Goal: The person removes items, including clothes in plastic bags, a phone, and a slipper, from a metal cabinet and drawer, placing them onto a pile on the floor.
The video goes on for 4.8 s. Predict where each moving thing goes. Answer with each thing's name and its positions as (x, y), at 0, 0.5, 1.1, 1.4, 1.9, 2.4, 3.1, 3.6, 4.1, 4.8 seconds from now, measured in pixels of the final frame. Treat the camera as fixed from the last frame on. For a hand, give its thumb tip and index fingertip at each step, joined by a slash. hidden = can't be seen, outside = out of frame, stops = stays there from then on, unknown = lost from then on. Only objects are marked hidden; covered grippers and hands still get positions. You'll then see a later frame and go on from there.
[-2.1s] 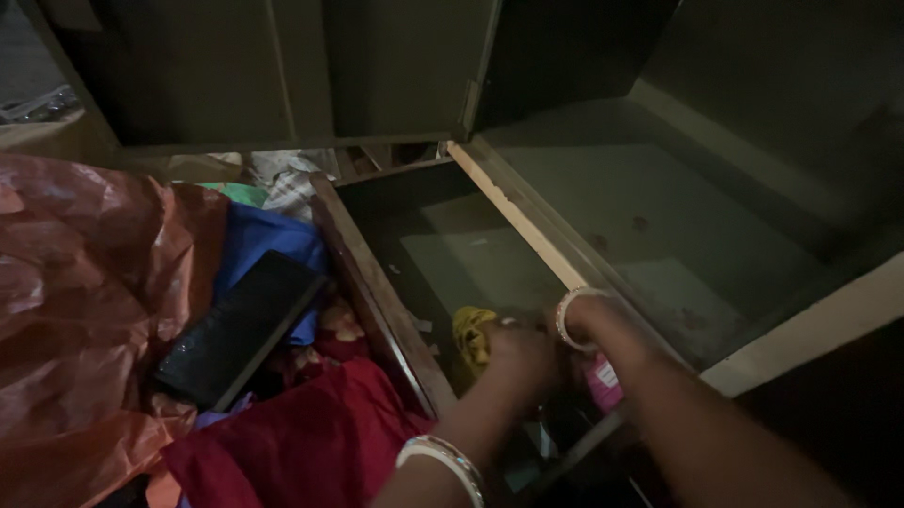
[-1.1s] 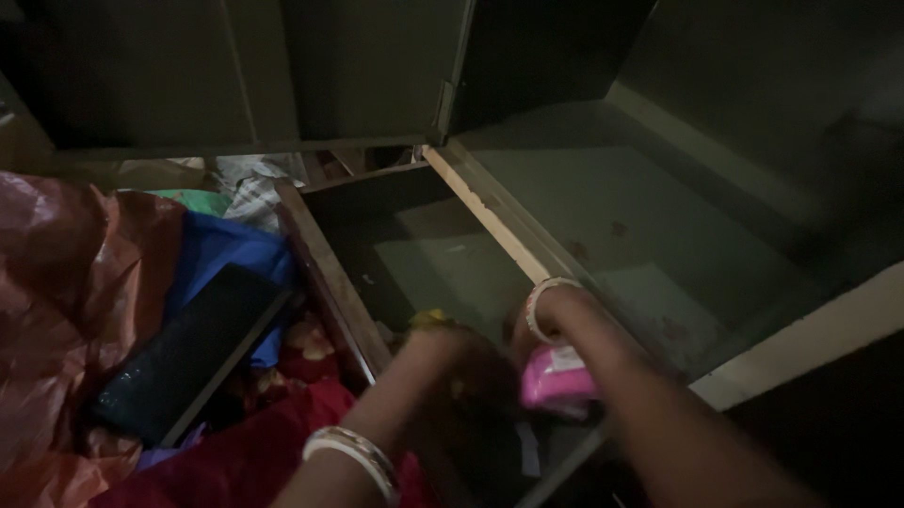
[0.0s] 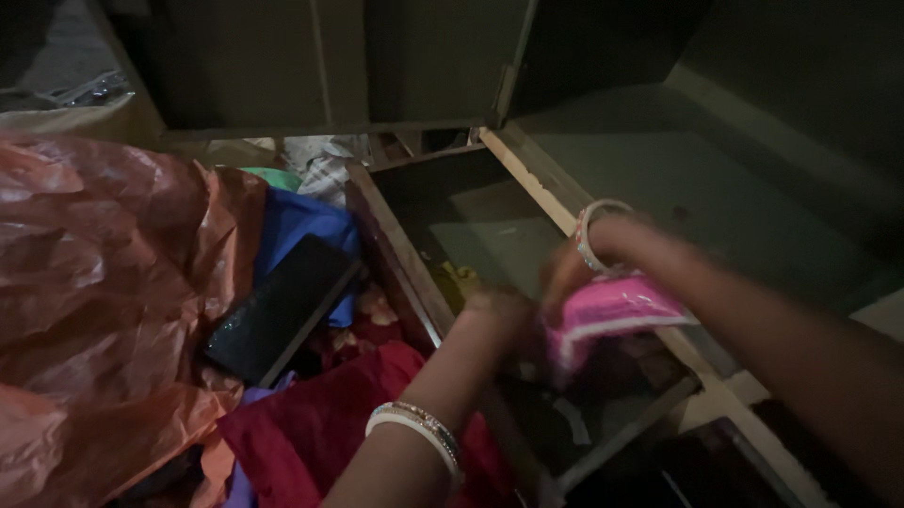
yellow cloth: (459, 284) (459, 284) (459, 284) (459, 284) (465, 285) (560, 321) (657, 362) (883, 415) outside outside
pink plastic packet: (614, 313) (613, 324) (616, 379) (618, 382) (672, 378) (679, 396) hidden hidden outside outside
left hand: (534, 351)/(525, 315) (555, 356)/(539, 317) (585, 398)/(564, 378) (581, 394)/(569, 371) (584, 386)/(562, 360) (633, 407)/(641, 323) (603, 370)/(608, 317) (781, 423)/(814, 331) outside outside
right hand: (565, 321)/(560, 295) (544, 317)/(550, 312) (583, 331)/(588, 330) (596, 325)/(595, 323) (465, 265)/(469, 273) (639, 312)/(659, 324) (662, 423)/(657, 333) (832, 490)/(881, 380) outside outside

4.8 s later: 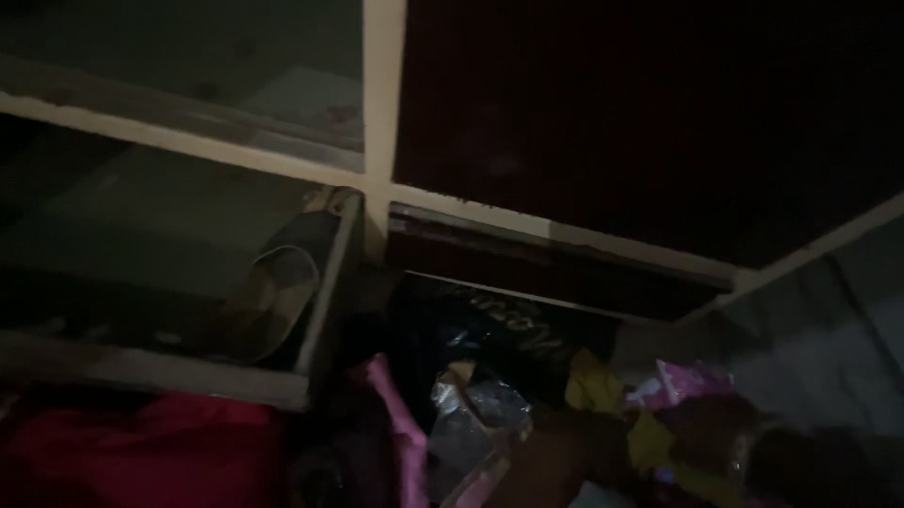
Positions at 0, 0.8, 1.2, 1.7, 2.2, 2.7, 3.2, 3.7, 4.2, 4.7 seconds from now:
yellow cloth: (629, 416) (217, 142) outside (204, 314) (129, 297) (174, 331) stops
grey slipper: (280, 286) (280, 286) (280, 286) (221, 242) (196, 286) outside outside outside hidden hidden
left hand: (600, 412)/(616, 375) (246, 138)/(195, 47) (40, 217)/outside (197, 316)/(189, 299) (179, 287)/(137, 247) (47, 218)/(55, 222) outside outside unknown
right hand: (656, 391)/(640, 355) (297, 118)/(262, 47) (192, 241)/(217, 213) (254, 265)/(257, 262) (198, 226)/(159, 196) (23, 158)/(1, 122) outside/(43, 160) outside unknown

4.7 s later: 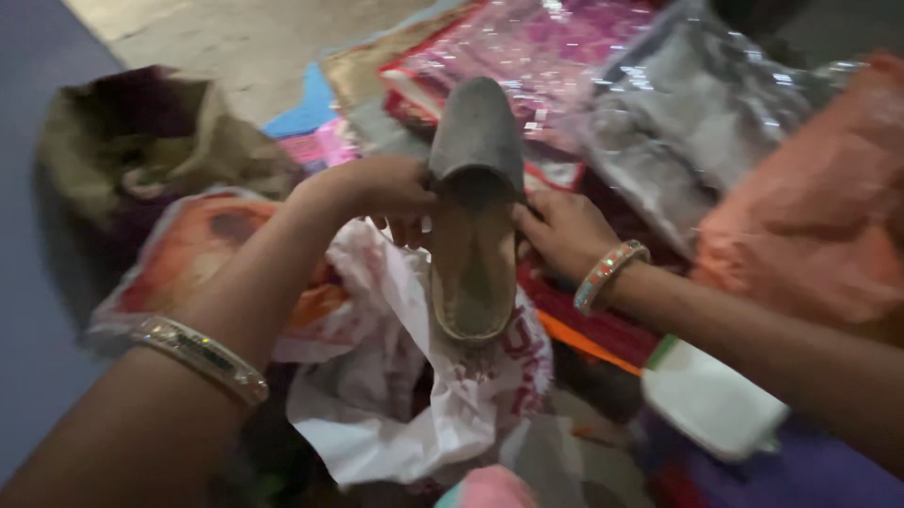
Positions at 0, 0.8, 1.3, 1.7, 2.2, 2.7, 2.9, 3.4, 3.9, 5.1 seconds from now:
grey slipper: (475, 209) (118, 414) hidden hidden hidden hidden hidden hidden hidden hidden
left hand: (440, 210)/(429, 234) (53, 256)/(63, 263) (333, 182)/(331, 183) (619, 142)/(616, 141) outside outside outside outside outside outside
right hand: (514, 210)/(522, 236) (115, 434)/(187, 417) (364, 290)/(369, 253) (668, 149)/(679, 108) outside outside outside outside outside outside

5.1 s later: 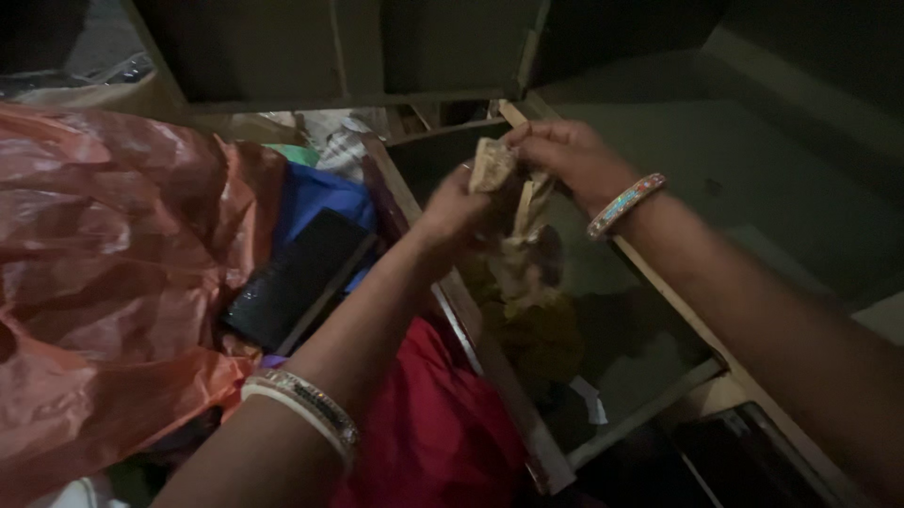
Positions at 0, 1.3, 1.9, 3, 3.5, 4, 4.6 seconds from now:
yellow cloth: (537, 339) (537, 339) (509, 252) (549, 228) stops
crumpled beige cloth: (517, 219) (374, 311) stops
left hand: (518, 201)/(508, 171) (437, 220)/(426, 220) (481, 270)/(474, 267) (480, 229)/(470, 199) (484, 235)/(479, 211) (489, 246)/(480, 209) (479, 230)/(476, 211)
right hand: (517, 151)/(500, 150) (514, 266)/(514, 264) (529, 225)/(528, 243) (499, 242)/(497, 215) (520, 283)/(516, 270) (519, 298)/(517, 296) (539, 298)/(547, 302)

